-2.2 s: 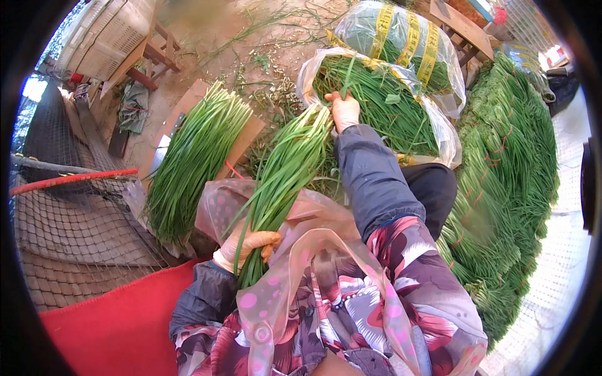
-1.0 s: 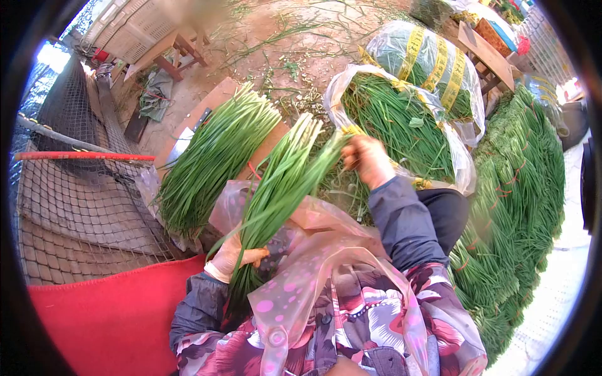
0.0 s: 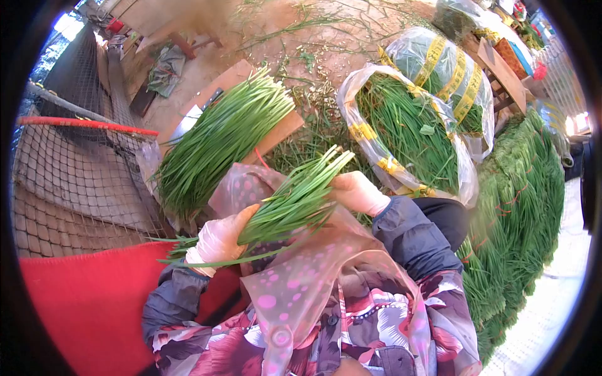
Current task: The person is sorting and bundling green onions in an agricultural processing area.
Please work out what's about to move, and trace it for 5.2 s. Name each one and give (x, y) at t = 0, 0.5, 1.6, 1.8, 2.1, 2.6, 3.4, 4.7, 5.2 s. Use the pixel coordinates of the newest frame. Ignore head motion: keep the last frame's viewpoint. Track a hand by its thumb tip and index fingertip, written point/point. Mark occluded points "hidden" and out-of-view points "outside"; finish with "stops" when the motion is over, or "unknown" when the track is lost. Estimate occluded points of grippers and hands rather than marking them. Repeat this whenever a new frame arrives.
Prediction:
bunch of green onions: (277, 209) (263, 229) (277, 212) (277, 203) (284, 201) (270, 195) (268, 197) (277, 190) (270, 181)
left hand: (251, 239)/(256, 207) (226, 242)/(245, 220) (258, 263)/(262, 231) (261, 262)/(267, 241) (273, 254)/(277, 239) (264, 244)/(266, 235) (255, 250)/(261, 241) (263, 246)/(269, 234) (273, 238)/(270, 216)
right hand: (328, 195)/(318, 184) (339, 184)/(339, 163) (390, 158)/(391, 149) (373, 158)/(372, 153) (320, 182)/(317, 174) (398, 145)/(380, 161) (382, 142)/(385, 129) (334, 175)/(335, 164) (348, 206)/(327, 188)

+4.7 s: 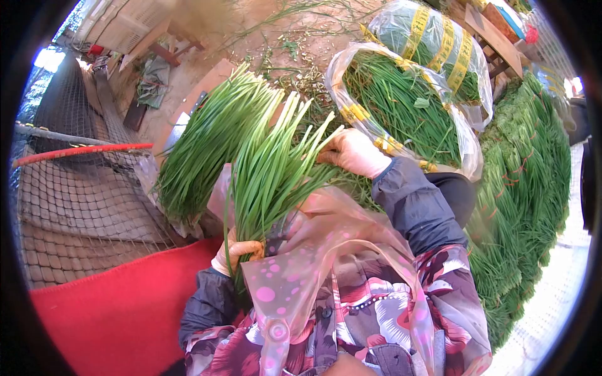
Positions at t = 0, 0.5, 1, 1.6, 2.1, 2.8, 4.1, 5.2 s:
bunch of green onions: (265, 186) (257, 178) (310, 178) (307, 166) (300, 174) (277, 184) (269, 207) (340, 140)
left hand: (257, 245)/(263, 231) (267, 236)/(263, 213) (280, 204)/(280, 167) (315, 223)/(315, 188) (312, 225)/(315, 207) (292, 233)/(290, 212) (270, 251)/(276, 229) (312, 176)/(318, 140)
right hand: (323, 163)/(323, 152) (341, 194)/(320, 176) (333, 164)/(296, 138) (320, 140)/(315, 124) (317, 146)/(317, 149) (315, 155)/(319, 145) (395, 104)/(395, 104) (336, 102)/(319, 91)

